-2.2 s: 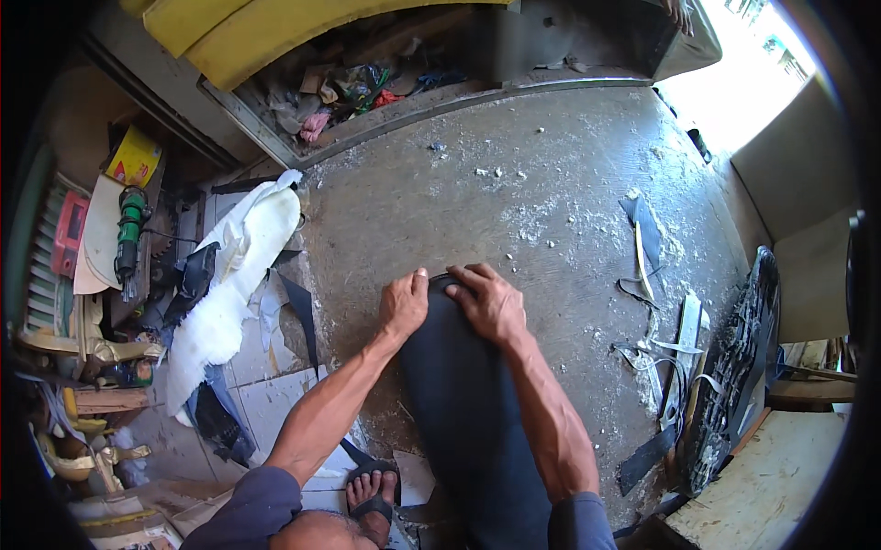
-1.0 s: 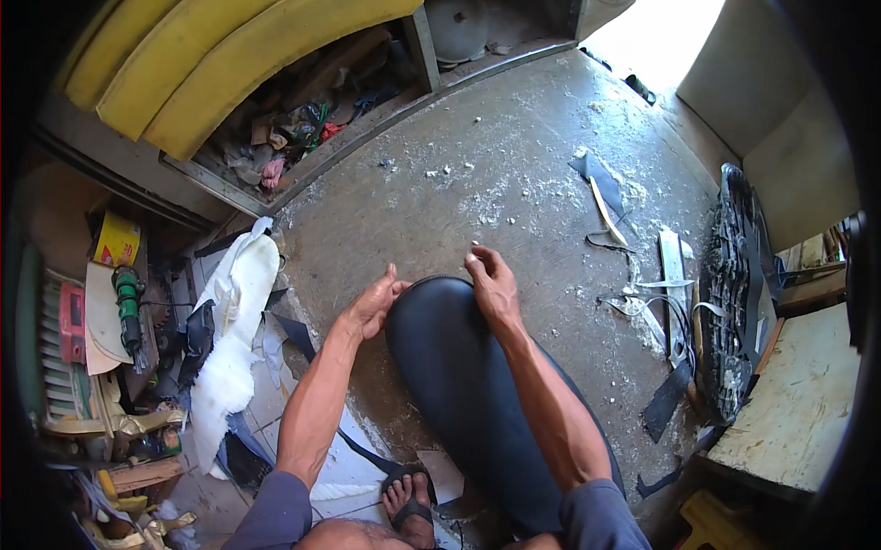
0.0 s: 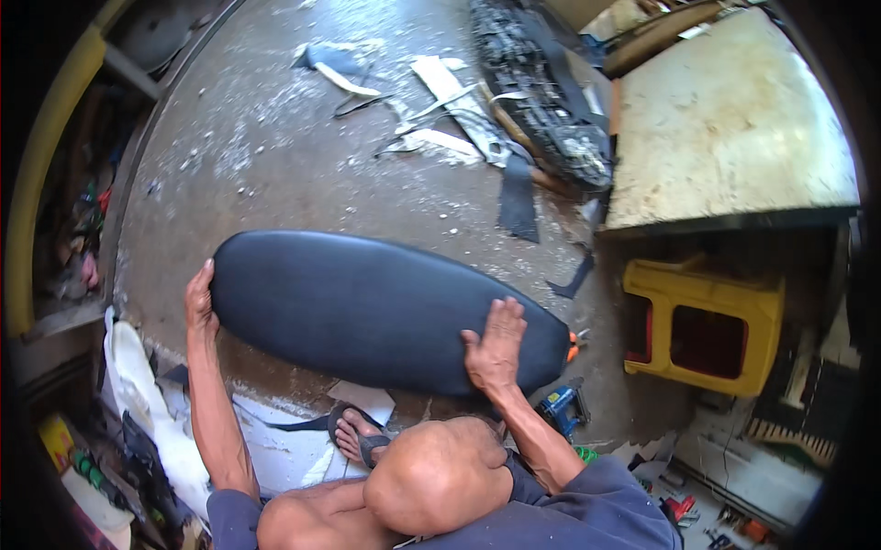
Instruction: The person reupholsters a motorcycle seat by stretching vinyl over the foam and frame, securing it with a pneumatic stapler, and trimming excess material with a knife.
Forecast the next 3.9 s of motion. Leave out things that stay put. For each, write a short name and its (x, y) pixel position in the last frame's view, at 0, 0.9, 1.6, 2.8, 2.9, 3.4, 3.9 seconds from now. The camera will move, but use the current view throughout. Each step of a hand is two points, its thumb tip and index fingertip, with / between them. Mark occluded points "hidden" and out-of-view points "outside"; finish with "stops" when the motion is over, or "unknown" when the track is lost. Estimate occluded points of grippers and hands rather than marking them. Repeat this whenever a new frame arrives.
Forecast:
black vinyl motorcycle seat: (385, 313) (236, 396) (401, 509) (471, 458) (476, 470) (400, 493) (415, 481)
right hand: (464, 333)/(500, 302) (697, 129)/(626, 138) (649, 377)/(617, 355) (641, 362)/(605, 350) (640, 348)/(602, 336) (386, 522)/(382, 435) outside

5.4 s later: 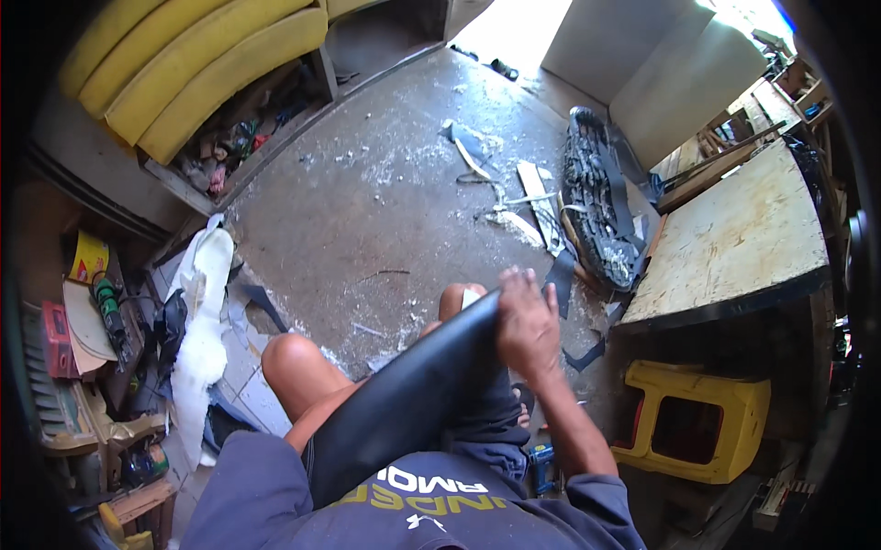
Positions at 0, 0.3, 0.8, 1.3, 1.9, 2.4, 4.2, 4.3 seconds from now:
black vinyl motorcycle seat: (413, 395) (427, 391) (444, 397) (426, 382) (397, 414) (415, 364) (416, 394) (417, 393)
blue pneumatic stapler: (542, 469) (542, 469) (542, 469) (542, 469) (542, 469) (542, 469) (544, 386) (551, 382)
left hand: (507, 326)/(506, 325) (504, 332)/(503, 328) (497, 361)/(508, 344) (506, 343)/(506, 335) (499, 339)/(498, 340) (468, 280)/(463, 287) (509, 300)/(497, 284) (510, 301)/(498, 286)
right hand: (488, 315)/(489, 294) (539, 279)/(528, 278) (602, 267)/(553, 265) (313, 537)/(284, 489) (417, 349)/(402, 311) (568, 349)/(565, 347) (541, 403)/(543, 397) (544, 400)/(547, 393)

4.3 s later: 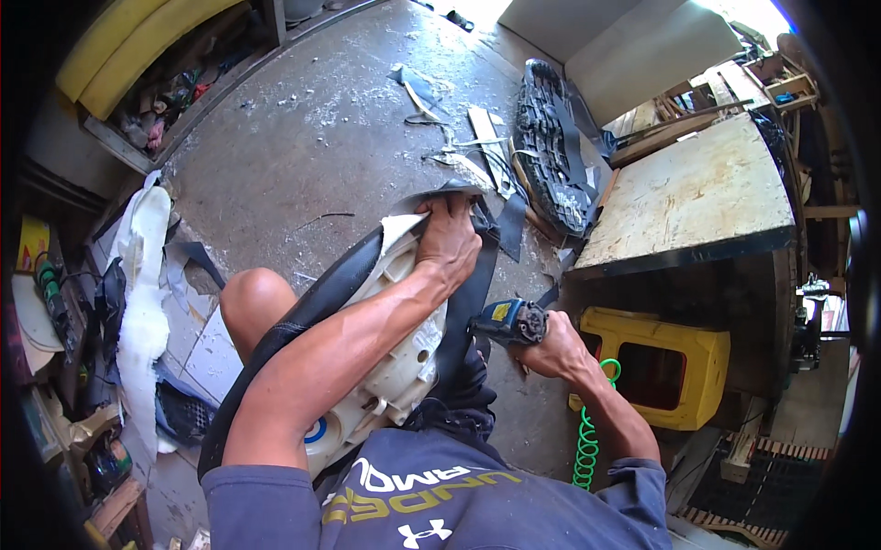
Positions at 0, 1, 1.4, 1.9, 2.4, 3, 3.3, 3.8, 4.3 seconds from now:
blue pneumatic stapler: (512, 323) (514, 312) (523, 297) (512, 289) (514, 277) (525, 264) (519, 265) (532, 255) (527, 243)
right hand: (507, 342)/(509, 336) (517, 329)/(522, 325) (515, 314)/(518, 307) (515, 309)/(524, 305) (516, 295)/(526, 291) (526, 286)/(526, 276) (517, 283)/(522, 277) (535, 275)/(538, 269) (532, 262)/(536, 257)

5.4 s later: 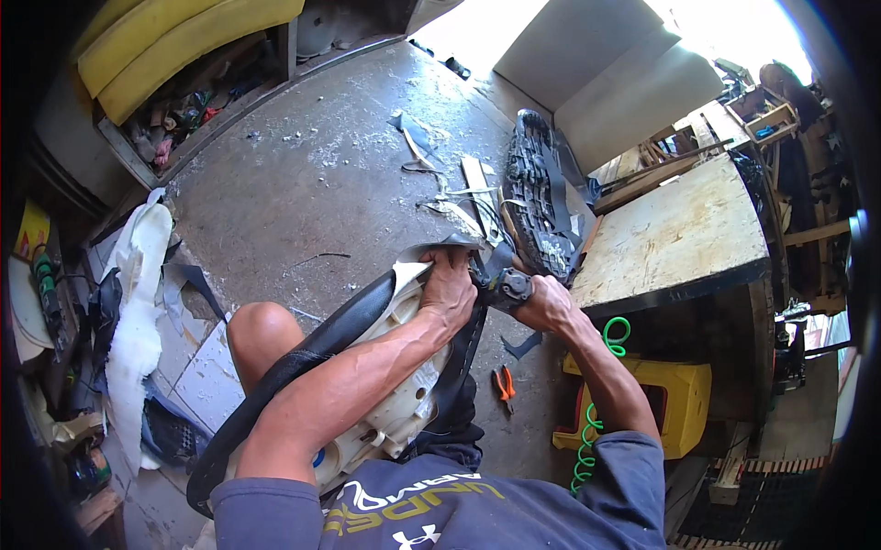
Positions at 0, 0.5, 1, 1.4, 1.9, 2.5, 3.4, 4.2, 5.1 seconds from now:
black vinyl motorcycle seat: (361, 375) (355, 365) (355, 351) (353, 355) (355, 357) stops
blue pneumatic stapler: (507, 287) (533, 302) (502, 411) (467, 446) (436, 446) (452, 435) (457, 421) (469, 406) (480, 386)
left hand: (460, 289)/(449, 274) (444, 282)/(431, 273) (429, 427)/(418, 406) (418, 407)/(415, 404) (416, 408)/(412, 404) (417, 408)/(414, 402) (420, 406)/(415, 403) (425, 390)/(422, 387) (434, 375)/(430, 374)
right hand: (511, 303)/(521, 301) (527, 320)/(528, 310) (491, 427)/(495, 420) (462, 463)/(466, 448) (441, 460)/(449, 444) (455, 449)/(459, 436) (462, 434)/(471, 430) (473, 426)/(479, 420) (479, 403)/(483, 400)

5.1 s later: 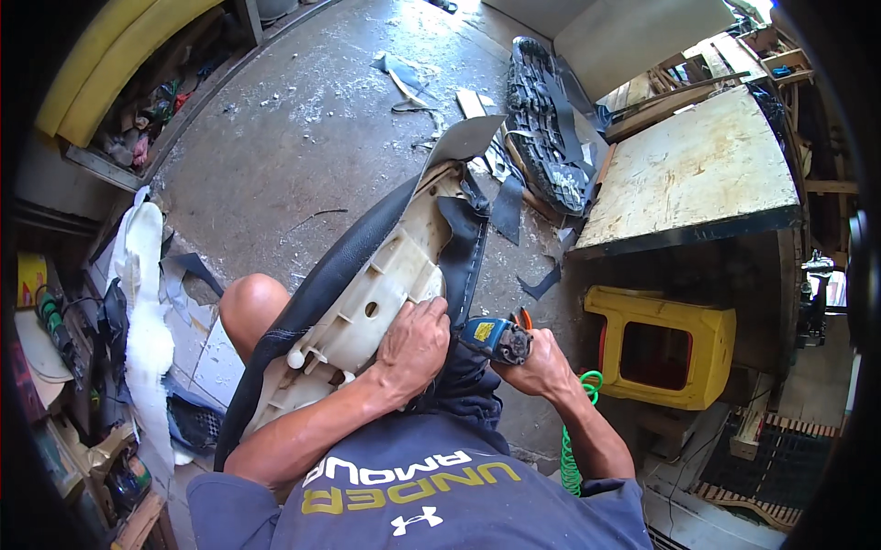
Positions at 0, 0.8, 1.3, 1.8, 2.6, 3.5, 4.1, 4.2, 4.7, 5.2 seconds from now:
blue pneumatic stapler: (496, 340) (495, 334) (486, 339) (453, 361) (463, 362) (515, 392) (516, 406) stops
orange-handled pliers: (523, 319) (523, 319) (523, 319) (523, 319) (523, 319) (523, 319) (521, 324) (515, 324) (543, 340) (537, 294)
left hand: (445, 331)/(441, 330) (444, 332)/(440, 332) (440, 334)/(439, 331) (440, 332)/(440, 330) (441, 332)/(442, 329) (447, 363)/(443, 355) (449, 349)/(444, 345) (450, 345)/(444, 339) (447, 296)/(450, 287) (458, 312)/(462, 301)
right hand: (495, 359)/(499, 354) (504, 350)/(507, 343) (500, 358)/(505, 350) (486, 369)/(492, 364) (490, 361)/(497, 356) (509, 388)/(514, 390) (511, 334)/(520, 332) (513, 340)/(521, 336) (503, 382)/(490, 351) (512, 323)/(508, 304)

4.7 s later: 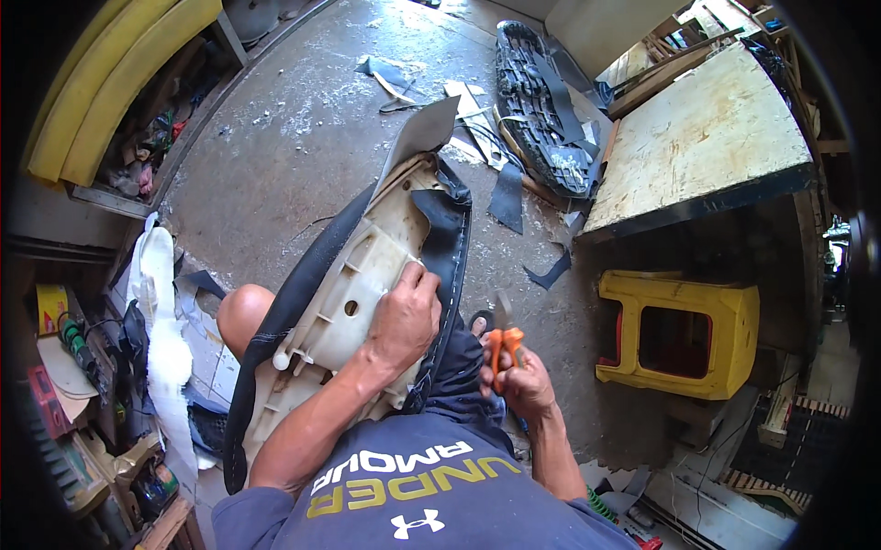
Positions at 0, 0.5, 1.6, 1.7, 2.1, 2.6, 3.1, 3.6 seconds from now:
orange-handled pliers: (504, 338) (505, 285) (507, 262) (508, 261) (512, 263) (513, 257) (512, 255) (516, 263)
left hand: (435, 292)/(437, 283) (448, 309)/(451, 296) (459, 322)/(460, 312) (459, 318)/(459, 309) (459, 320)/(459, 312) (463, 322)/(461, 314) (461, 324)/(459, 316) (460, 319)/(460, 309)
right hand: (502, 378)/(489, 346) (510, 316)/(505, 296) (529, 284)/(533, 283) (530, 285)/(539, 284) (542, 286)/(533, 282) (546, 277)/(553, 279) (544, 270)/(545, 271) (535, 285)/(545, 288)

